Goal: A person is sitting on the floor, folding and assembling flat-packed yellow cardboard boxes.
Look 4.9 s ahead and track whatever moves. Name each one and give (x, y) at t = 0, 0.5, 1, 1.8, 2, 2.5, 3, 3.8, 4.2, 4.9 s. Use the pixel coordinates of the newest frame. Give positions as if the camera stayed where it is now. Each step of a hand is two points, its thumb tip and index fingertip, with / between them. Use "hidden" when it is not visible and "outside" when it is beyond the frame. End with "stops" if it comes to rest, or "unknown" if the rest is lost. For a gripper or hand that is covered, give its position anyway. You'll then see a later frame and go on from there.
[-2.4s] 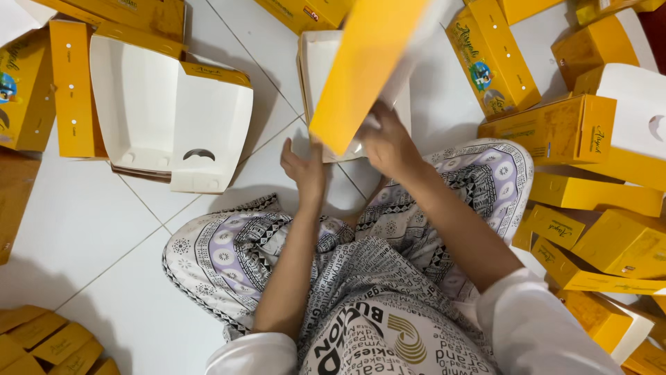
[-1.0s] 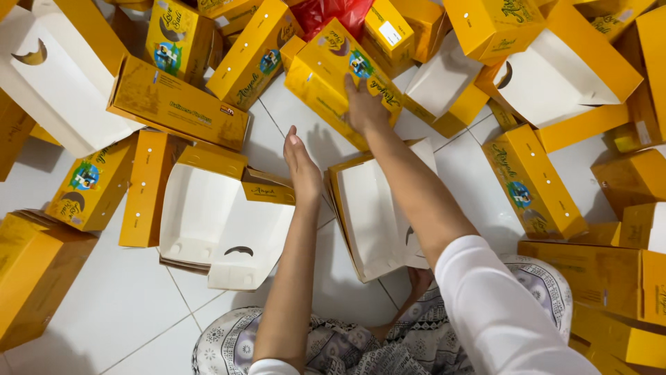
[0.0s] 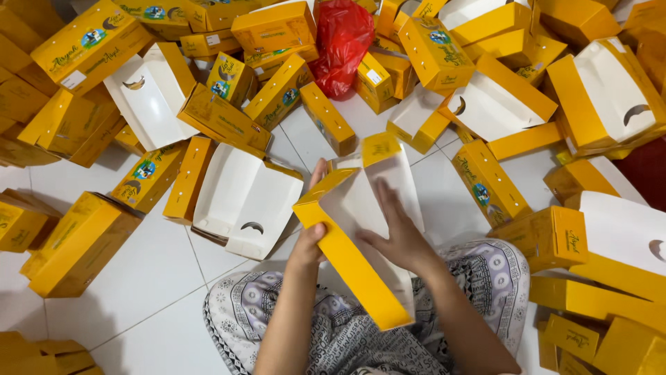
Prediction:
yellow cardboard box: (354, 237) (354, 231) (426, 154) (384, 196) (389, 195) (389, 178) stops
yellow cardboard box: (328, 118) (328, 118) (328, 118) (328, 118) (328, 118) (324, 123) (343, 83) (350, 234) (365, 233) (344, 208)
left hand: (321, 229)/(318, 165) (335, 211)/(349, 212) (350, 247)/(337, 232) (358, 241)/(333, 228) (335, 191)/(324, 175) (353, 143)/(350, 138) (341, 134)/(319, 106) (355, 249)/(319, 221) (354, 274)/(346, 239) (320, 224)/(333, 225)
right hand: (356, 240)/(380, 186) (389, 275)/(399, 211) (371, 196)/(374, 174) (376, 263)/(361, 245) (362, 247)/(353, 229) (368, 220)/(358, 207) (393, 188)/(375, 182) (369, 271)/(368, 237) (375, 249)/(388, 215) (373, 291)/(350, 284)

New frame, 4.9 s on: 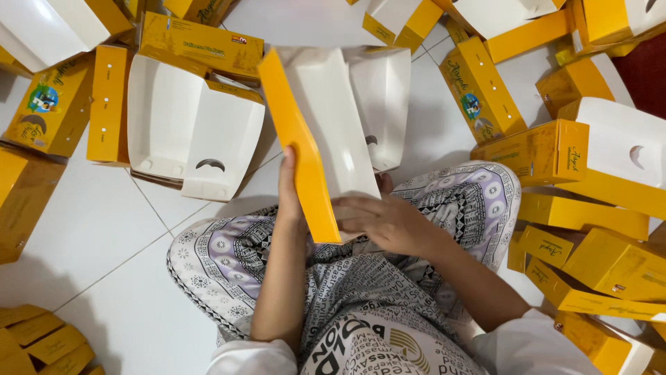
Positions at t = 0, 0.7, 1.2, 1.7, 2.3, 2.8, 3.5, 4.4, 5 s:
yellow cardboard box: (317, 141) (365, 113) (364, 117) (353, 119) (354, 118) (347, 112) (220, 76) (161, 117) (137, 123)
stack of open yellow boxes: (195, 125) (195, 125) (195, 125) (195, 125) (195, 125) (189, 136) (81, 111) (77, 228) (44, 258)
left hand: (290, 161)/(306, 158) (331, 166)/(315, 163) (323, 169)/(312, 167) (324, 178)/(307, 172) (325, 180)/(308, 171) (180, 149)/(156, 137) (100, 202)/(99, 201) (154, 278)/(155, 285) (134, 299)/(147, 299)
right hand: (357, 231)/(332, 229) (349, 193)/(333, 174) (352, 189)/(330, 169) (350, 187)/(335, 173) (353, 189)/(336, 172) (343, 188)/(320, 169) (277, 175)/(252, 161) (265, 166)/(262, 168) (208, 184)/(192, 186)

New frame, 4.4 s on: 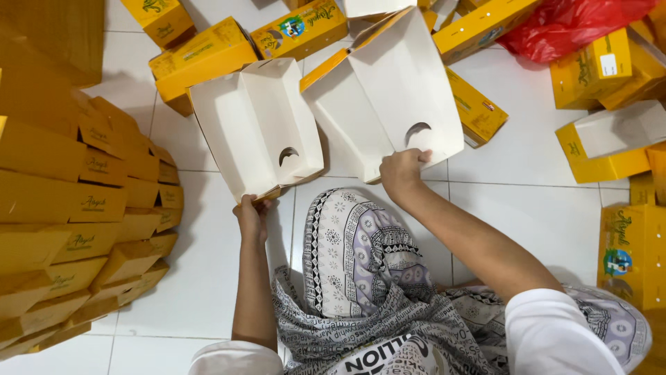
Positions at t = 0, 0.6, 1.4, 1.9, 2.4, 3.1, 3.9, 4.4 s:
yellow cardboard box: (383, 96) (367, 89) (241, 165) stops
stack of open yellow boxes: (257, 127) (229, 133) (218, 217) stops
open yellow cardboard box: outside outside outside outside outside (589, 4) (419, 14) (419, 14)
yellow cardboard box: outside outside outside outside outside (654, 136) outside outside
yellow cardboard box: outside outside outside outside outside (620, 210) (598, 170) (588, 87)
left hand: (256, 199)/(248, 204) (236, 204)/(240, 210) (463, 165)/(468, 136) outside outside (550, 105)/(532, 102) (526, 240)/(549, 224) (465, 111)/(449, 91)
right hand: (404, 180)/(397, 179) (359, 163)/(345, 155) (437, 198)/(434, 182) outside outside outside (645, 165)/outside outside

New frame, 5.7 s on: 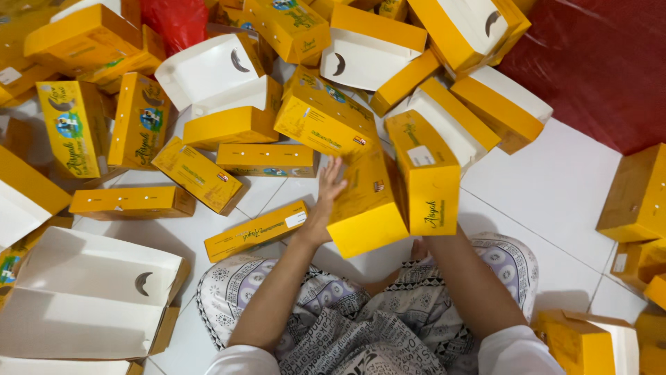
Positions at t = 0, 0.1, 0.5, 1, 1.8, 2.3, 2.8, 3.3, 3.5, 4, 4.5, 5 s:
yellow cardboard box: (395, 187) (383, 181) (350, 162) (387, 172) (398, 168) (363, 204) (363, 204) (363, 204) (354, 198) (369, 203) (352, 169) (345, 175)
yellow cardboard box: (325, 112) (325, 112) (325, 112) (325, 112) (244, 31) (282, 139) (352, 190) (323, 175) (410, 99) (394, 110) (469, 107) (325, 134)
left hand: (363, 215)/(354, 177) (355, 207)/(342, 176) (337, 178)/(313, 156) (325, 174)/(354, 155) (280, 103)/(205, 78) (259, 155)/(267, 150) (335, 202)/(336, 171) (296, 175)/(326, 173) (335, 209)/(318, 182) (357, 197)/(348, 180) (341, 191)/(346, 182) (340, 186)/(354, 187)
right hand: (416, 190)/(397, 185) (390, 170)/(376, 164) (367, 191)/(375, 196) (400, 204)/(400, 191) (407, 187)/(416, 162) (364, 180)/(377, 174) (373, 177)/(366, 172) (361, 230)/(348, 215) (382, 189)/(373, 166) (379, 184)/(358, 174) (394, 173)/(393, 150) (366, 224)/(344, 212)

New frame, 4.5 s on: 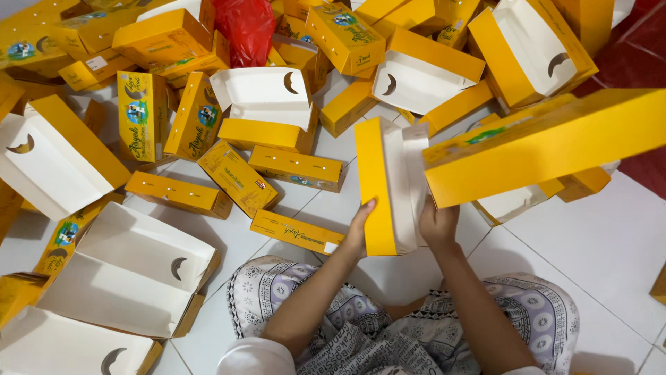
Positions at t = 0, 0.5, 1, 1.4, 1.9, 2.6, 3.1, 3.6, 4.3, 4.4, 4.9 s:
yellow cardboard box: (541, 146) (427, 157) (413, 190) (446, 173) (446, 173) (446, 173) (446, 173) (446, 173) hidden hidden hidden
yellow cardboard box: (297, 168) (297, 168) (297, 168) (297, 174) (415, 178) (387, 183) (401, 209) (368, 176) (421, 187) (430, 211) (416, 193)
left hand: (377, 207)/(382, 199) (376, 202)/(389, 206) (347, 197)/(343, 162) (342, 188)/(332, 177) (396, 213)/(371, 174) (375, 195)/(348, 159) (373, 215)/(394, 198) (335, 180)/(357, 181) (386, 237)/(370, 222) (386, 230)/(373, 227) (361, 222)/(356, 213)
right hand: (433, 198)/(436, 175) (399, 244)/(378, 229) (403, 244)/(388, 238) (385, 252)/(384, 229) (403, 192)/(432, 163) (407, 203)/(420, 171) (407, 201)/(407, 186) (375, 260)/(361, 228) (387, 243)/(386, 230) (385, 270)/(381, 246) (403, 252)/(394, 245)

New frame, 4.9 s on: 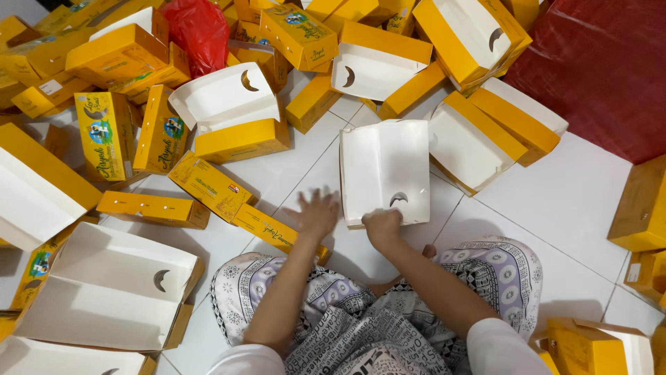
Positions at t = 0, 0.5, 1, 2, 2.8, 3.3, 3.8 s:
yellow cardboard box: (385, 172) (381, 160) (391, 145) (391, 145) (391, 145) (391, 145) (365, 185)
yellow cardboard box: (279, 233) (315, 203) (340, 179) (380, 179) (338, 176) (329, 125) (408, 105)
left hand: (336, 207)/(331, 200) (327, 215)/(313, 181) (327, 176)/(323, 169) (327, 215)/(337, 156) (326, 190)/(313, 160) (289, 178)/(311, 163) (354, 217)/(344, 204)
right hand: (382, 232)/(374, 227) (376, 220)/(371, 215) (344, 208)/(362, 177) (388, 180)/(390, 199) (363, 195)/(363, 191) (363, 207)/(347, 202) (378, 175)/(361, 161)

